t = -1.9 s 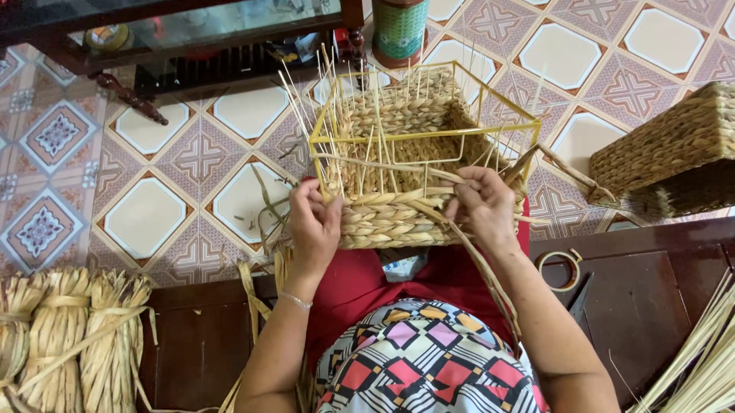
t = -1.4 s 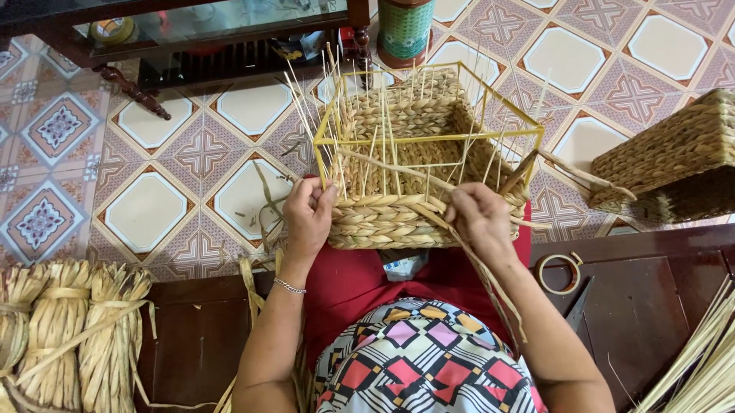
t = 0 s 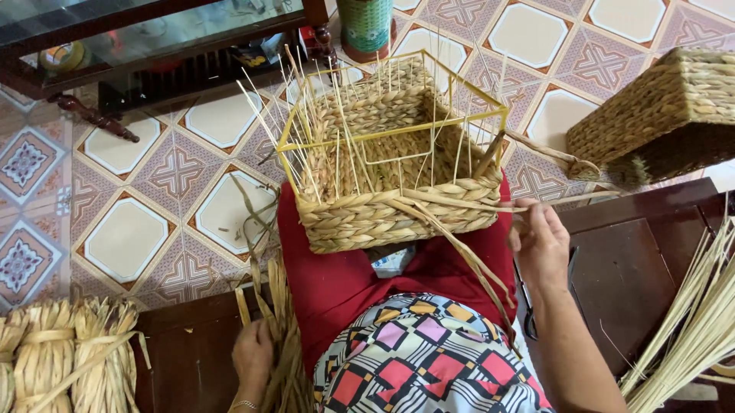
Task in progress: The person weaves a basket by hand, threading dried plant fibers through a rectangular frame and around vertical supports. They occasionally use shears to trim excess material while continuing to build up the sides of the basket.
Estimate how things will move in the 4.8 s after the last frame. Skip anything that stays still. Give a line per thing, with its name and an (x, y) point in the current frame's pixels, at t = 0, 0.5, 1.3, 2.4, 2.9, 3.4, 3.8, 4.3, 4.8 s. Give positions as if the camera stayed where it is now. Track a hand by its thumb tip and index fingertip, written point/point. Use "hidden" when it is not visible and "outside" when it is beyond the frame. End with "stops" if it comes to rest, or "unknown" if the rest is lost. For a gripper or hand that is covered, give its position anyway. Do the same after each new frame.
long dried plant fiber strand: (266, 321) (342, 328) (599, 174) (505, 209) (518, 188) (560, 199) (518, 195) (522, 206) (526, 221)
left hand: (268, 322)/(266, 321) (383, 243)/(386, 233) (399, 217)/(405, 206) (403, 200)/(415, 171) (418, 214)/(420, 185) (424, 201)/(424, 179) (414, 211)/(409, 209) (413, 182)/(417, 170) (423, 194)/(432, 178)
right hand: (538, 207)/(520, 213) (402, 276)/(391, 252) (582, 172)/(599, 161) (424, 231)/(430, 191) (453, 205)/(441, 184) (456, 189)/(463, 178) (431, 194)/(448, 186) (447, 212)/(462, 203) (474, 221)/(475, 199)

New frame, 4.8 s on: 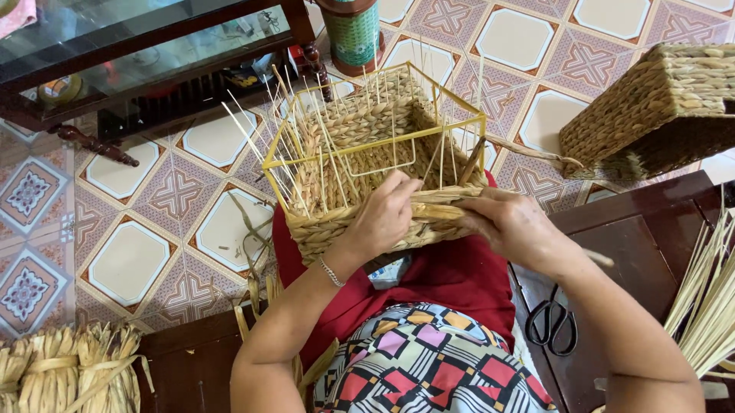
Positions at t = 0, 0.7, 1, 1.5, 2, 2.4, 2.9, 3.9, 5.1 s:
long dried plant fiber strand: (511, 220) (522, 164) (512, 171) (502, 224) (519, 237) (502, 214) (510, 226) (507, 215) (611, 188)
left hand: (410, 198)/(418, 183) (431, 207)/(426, 200) (416, 219)/(413, 215) (421, 184)/(417, 176) (417, 191)/(426, 175) (433, 209)/(442, 191) (450, 200)/(440, 184) (439, 184)/(427, 141) (436, 213)/(452, 186)
right hand: (460, 223)/(460, 201) (460, 192)/(462, 181) (432, 198)/(448, 183) (452, 205)/(466, 196) (472, 224)/(469, 206) (471, 187)/(462, 169) (479, 188)/(480, 179) (485, 204)/(506, 198) (488, 206)/(482, 191)

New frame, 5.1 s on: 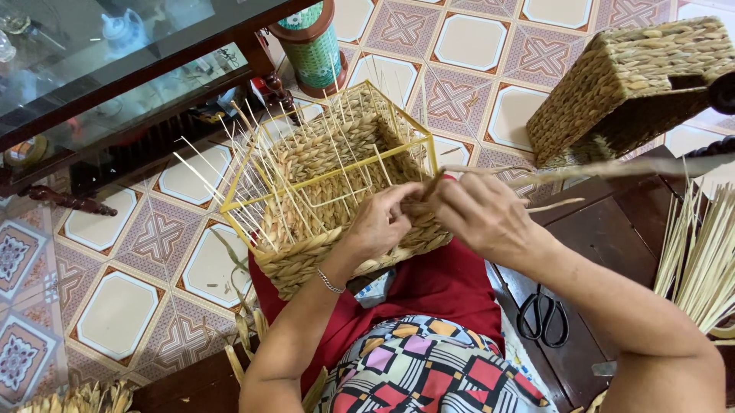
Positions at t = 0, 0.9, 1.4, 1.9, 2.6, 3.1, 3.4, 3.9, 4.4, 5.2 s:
long dried plant fiber strand: (563, 172) (530, 176) (471, 208) (498, 201) (435, 92) (422, 105) (407, 127) (405, 138) (443, 160) (445, 226)
left hand: (405, 219)/(418, 190) (416, 206)/(411, 199) (415, 186)/(400, 148) (421, 212)/(430, 187) (418, 184)/(398, 164) (414, 177)/(413, 174) (418, 180)/(421, 174) (429, 175)/(418, 179) (433, 178)/(422, 186) (440, 210)/(441, 182)
right hand: (448, 207)/(439, 193) (435, 193)/(460, 186) (455, 218)/(458, 176) (481, 209)/(491, 202) (448, 181)/(448, 169) (431, 162)/(423, 146) (427, 174)/(413, 147) (438, 167)/(432, 161) (469, 160)/(455, 166) (446, 222)/(445, 207)

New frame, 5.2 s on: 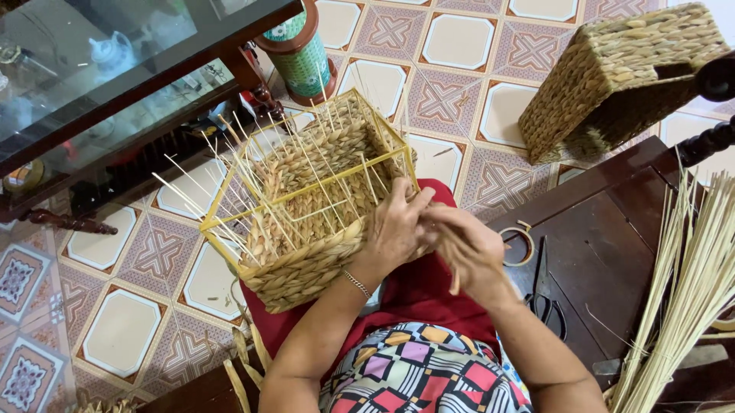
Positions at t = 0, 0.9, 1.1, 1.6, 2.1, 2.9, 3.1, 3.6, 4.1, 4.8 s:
long dried plant fiber strand: (439, 232) (470, 214) (448, 178) (533, 155) (418, 117) (405, 111) (402, 163) (351, 246) (334, 255) (361, 249)
left hand: (434, 216)/(433, 188) (414, 205)/(415, 193) (410, 207)/(413, 195) (400, 207)/(405, 200) (415, 230)/(417, 216) (406, 191)/(388, 162) (408, 207)/(393, 179) (370, 258)/(371, 254) (320, 296)/(351, 300) (347, 209)/(352, 188)
right hand: (439, 227)/(436, 213) (433, 217)/(433, 214) (432, 213)/(435, 191) (428, 192)/(433, 183) (417, 177)/(420, 169) (413, 184)/(410, 195) (414, 183)/(412, 182) (404, 174)/(418, 168) (423, 220)/(394, 198) (403, 205)/(393, 192)

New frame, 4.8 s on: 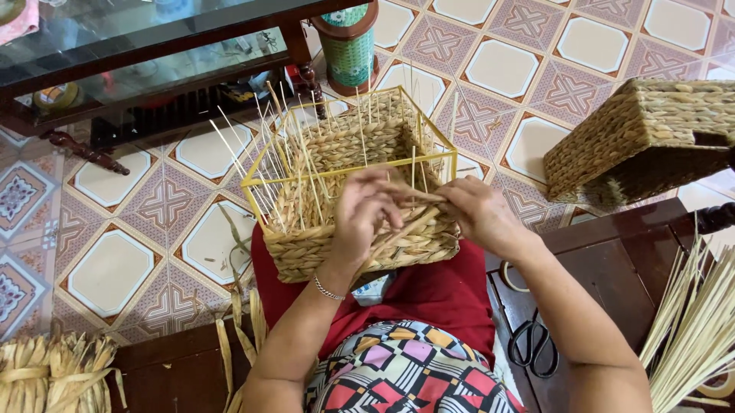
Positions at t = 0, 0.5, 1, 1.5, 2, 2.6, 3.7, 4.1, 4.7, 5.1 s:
long dried plant fiber strand: (390, 241) (418, 216) (395, 213) (394, 213) (382, 215) (370, 206) (346, 228) (342, 227) stops
left hand: (388, 199)/(398, 181) (431, 196)/(423, 193) (428, 229)/(428, 214) (397, 214)/(397, 207) (386, 227)/(383, 210) (387, 209)/(388, 194) (362, 219)/(363, 211) (384, 241)/(383, 221) (375, 214)/(368, 197) (390, 203)/(390, 205)
right hand: (441, 208)/(436, 193) (450, 203)/(446, 190) (434, 199)/(434, 187) (427, 198)/(436, 202) (427, 190)/(433, 177) (421, 215)/(414, 194) (413, 211)/(414, 203) (407, 191)/(412, 171) (405, 209)/(403, 200) (409, 205)/(404, 197)

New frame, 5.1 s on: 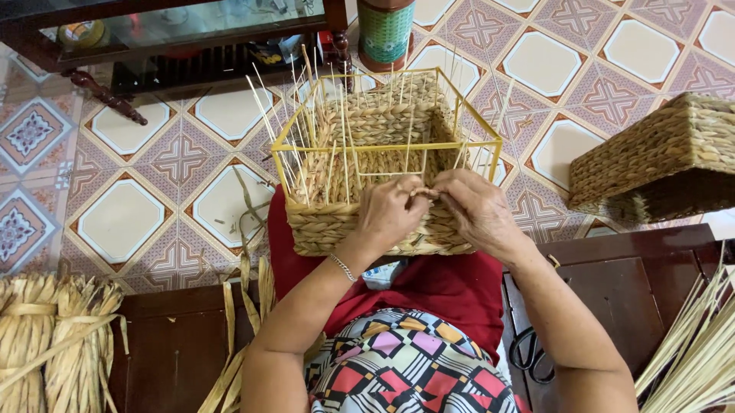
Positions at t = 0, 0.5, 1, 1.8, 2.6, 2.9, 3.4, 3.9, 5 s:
partly woven basket with yellow wire frame: (385, 166) (387, 165) (383, 166) (367, 181) (371, 173) (373, 168) (376, 163) (380, 161) (382, 164)
long dried plant fiber strand: hidden hidden hidden (233, 365) (227, 340) (246, 323) (282, 251) (289, 247) (355, 177)
left hand: (418, 191)/(417, 193) (402, 204)/(400, 189) (383, 196)/(367, 197) (255, 263)/(249, 259) (236, 261)/(239, 251) (320, 249)/(316, 241) (402, 203)/(399, 193) (414, 205)/(412, 189) (395, 182)/(391, 190)
right hand: (441, 196)/(438, 187) (430, 204)/(429, 191) (422, 186)/(428, 180) (413, 184)/(419, 182) (415, 188)/(422, 185) (419, 190)/(424, 186) (426, 204)/(428, 201) (425, 185)/(431, 183) (419, 188)/(420, 177)

